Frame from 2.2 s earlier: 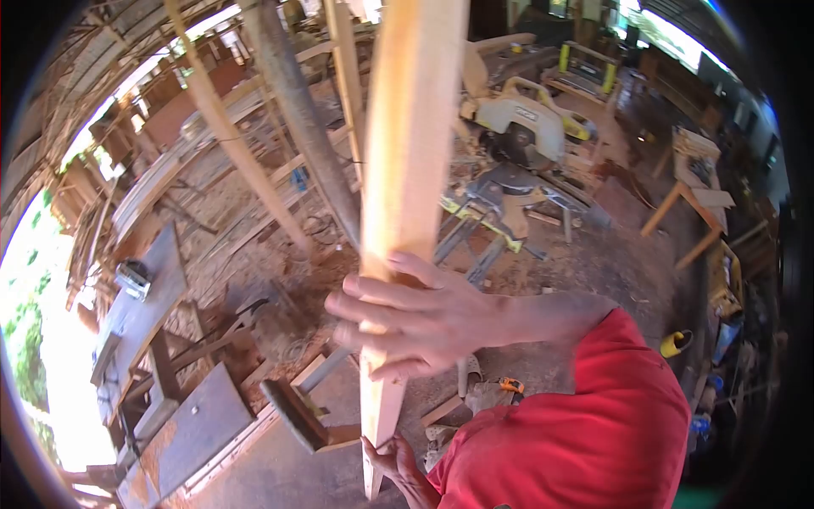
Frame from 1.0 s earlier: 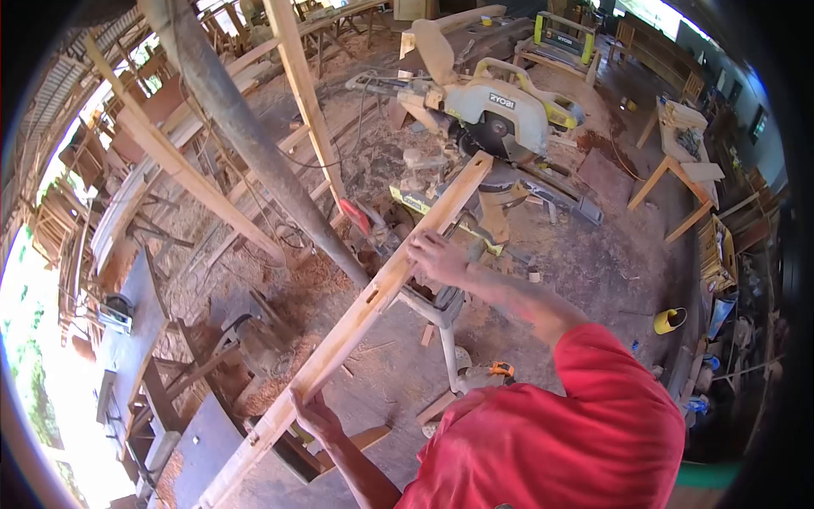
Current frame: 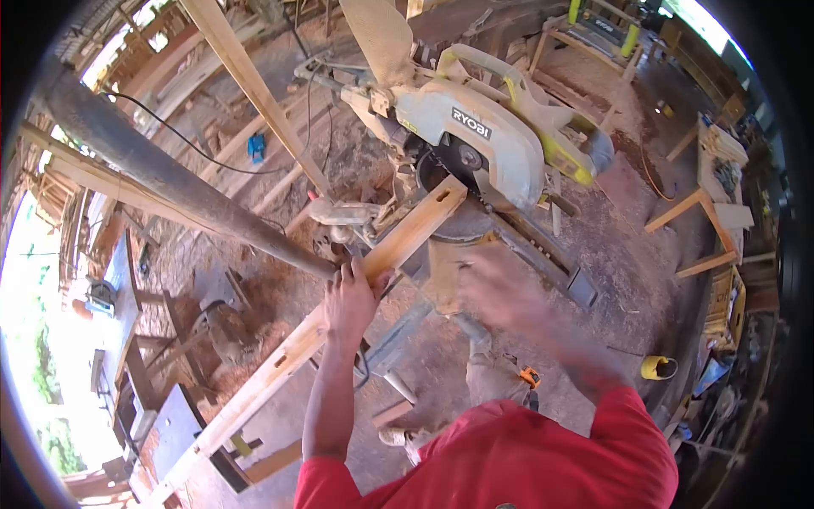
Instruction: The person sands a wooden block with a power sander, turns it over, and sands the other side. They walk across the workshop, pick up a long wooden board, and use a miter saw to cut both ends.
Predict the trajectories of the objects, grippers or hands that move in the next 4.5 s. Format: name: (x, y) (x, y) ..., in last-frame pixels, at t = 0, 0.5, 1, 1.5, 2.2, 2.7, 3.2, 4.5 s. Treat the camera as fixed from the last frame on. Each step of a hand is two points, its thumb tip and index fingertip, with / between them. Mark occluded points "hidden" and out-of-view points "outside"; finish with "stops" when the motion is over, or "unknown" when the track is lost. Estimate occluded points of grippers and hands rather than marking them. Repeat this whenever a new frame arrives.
long wooden board with mortises: (312, 333) (330, 324) (336, 327) (338, 323) (327, 332) (289, 363) stops
Ryobi miter saw: (468, 137) (475, 140) (465, 98) (469, 96) (469, 104) (470, 105) (470, 110) (478, 114)
left hand: (387, 275)/(356, 260) (396, 266)/(357, 253) (405, 263)/(369, 249) (409, 260)/(367, 250) (410, 261)/(374, 251) (334, 255)/(318, 248) (87, 175)/(91, 168) (112, 134)/(119, 133)
right hand: (472, 297)/(462, 278) (572, 168)/(571, 141) (608, 109)/(579, 70) (606, 118)/(581, 82) (600, 145)/(578, 100) (583, 139)/(578, 89) (595, 131)/(601, 96) (596, 130)/(606, 111)

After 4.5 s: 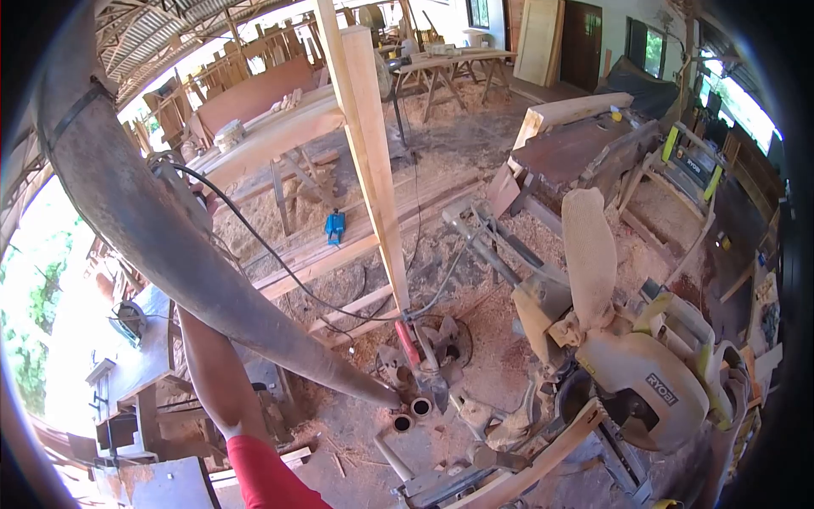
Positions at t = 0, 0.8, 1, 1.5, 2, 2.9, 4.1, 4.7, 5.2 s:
long wooden board with mortises: (521, 477) (521, 477) outside outside outside outside outside outside outside
Ryobi miter saw: (649, 388) (633, 372) (644, 356) (651, 362) (646, 365) (643, 371) (661, 315) (670, 354) (670, 354)
left hand: (181, 197)/(192, 196) outside/(522, 499) (538, 483)/(505, 472) (528, 479)/(497, 463) (525, 478)/(497, 473) (528, 478)/(498, 470) stops
right hand: (712, 400)/(726, 386) (714, 404)/(724, 376) (724, 388)/(732, 352) (723, 394)/(732, 367) (719, 410)/(728, 372) (710, 415)/(721, 389) (754, 265)/(768, 226) unknown

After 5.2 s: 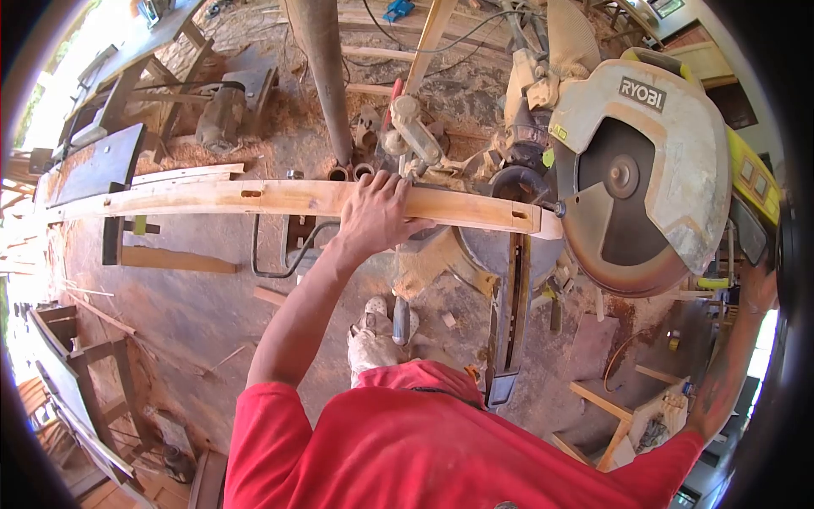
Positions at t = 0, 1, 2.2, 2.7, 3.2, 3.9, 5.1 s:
long wooden board with mortises: (299, 197) (299, 197) (314, 200) (325, 202) (319, 202) (311, 201) (332, 196)
Ryobi miter saw: (642, 146) (642, 146) (642, 146) (642, 146) (642, 146) (642, 146) (618, 204)
left hand: (430, 224)/(404, 185) (430, 224)/(410, 169) (414, 229)/(399, 174) (422, 233)/(407, 175) (423, 231)/(408, 175) (432, 223)/(403, 173) (426, 224)/(402, 186)

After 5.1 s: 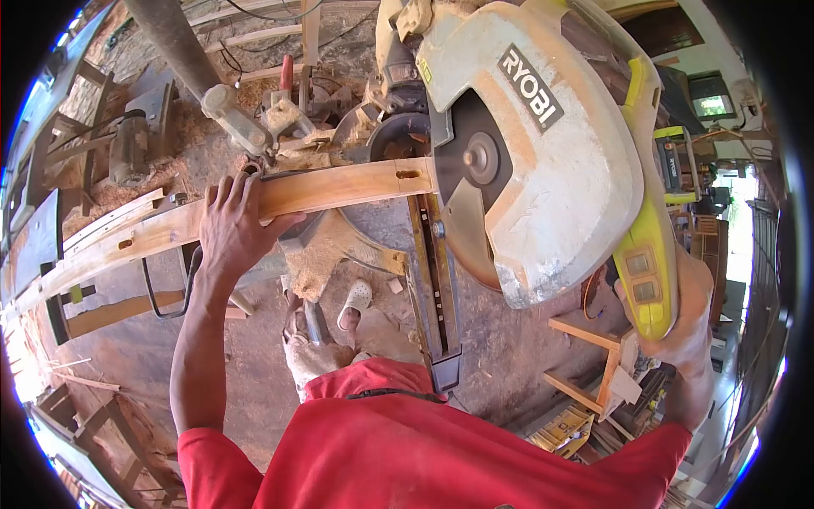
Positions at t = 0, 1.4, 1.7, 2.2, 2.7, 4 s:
long wooden board with mortises: (184, 224) (187, 222) (188, 221) (187, 220) (180, 223) (167, 231)
Ryobi miter saw: (534, 134) (528, 146) (529, 145) (523, 148) (507, 154) (481, 151)
left hand: (297, 217)/(258, 184) (298, 218)/(255, 180) (295, 217)/(256, 180) (295, 218)/(254, 180) (299, 218)/(270, 168) (300, 219)/(264, 168)
right hand: (632, 306)/(645, 255) (615, 318)/(634, 262) (614, 319)/(636, 259) (613, 309)/(627, 256) (590, 319)/(607, 270) (540, 333)/(597, 286)

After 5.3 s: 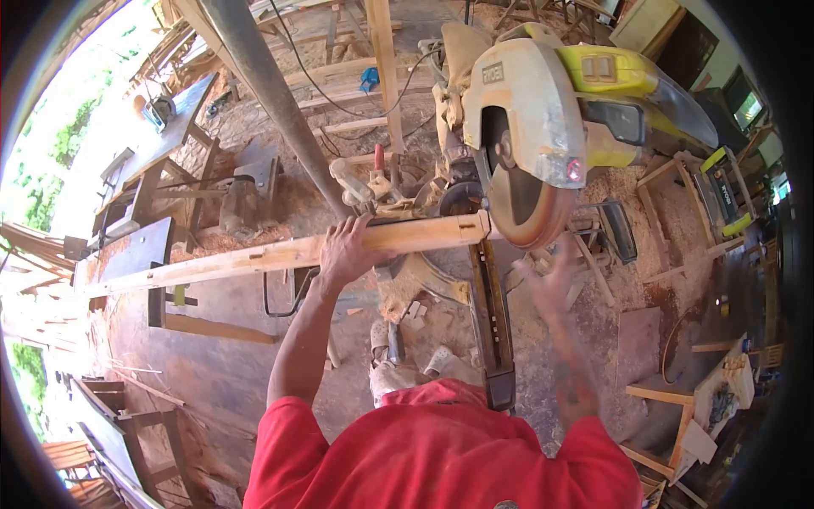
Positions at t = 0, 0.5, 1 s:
long wooden board with mortises: (293, 253) (289, 295) (286, 287)
small wooden offcut: (495, 228) (481, 221) (539, 349)
left hand: (391, 255)/(365, 212) (384, 315)/(363, 269) (188, 288)/(189, 294)
right hand: (522, 262)/(560, 235) (472, 229)/(512, 208) (548, 343)/(540, 349)

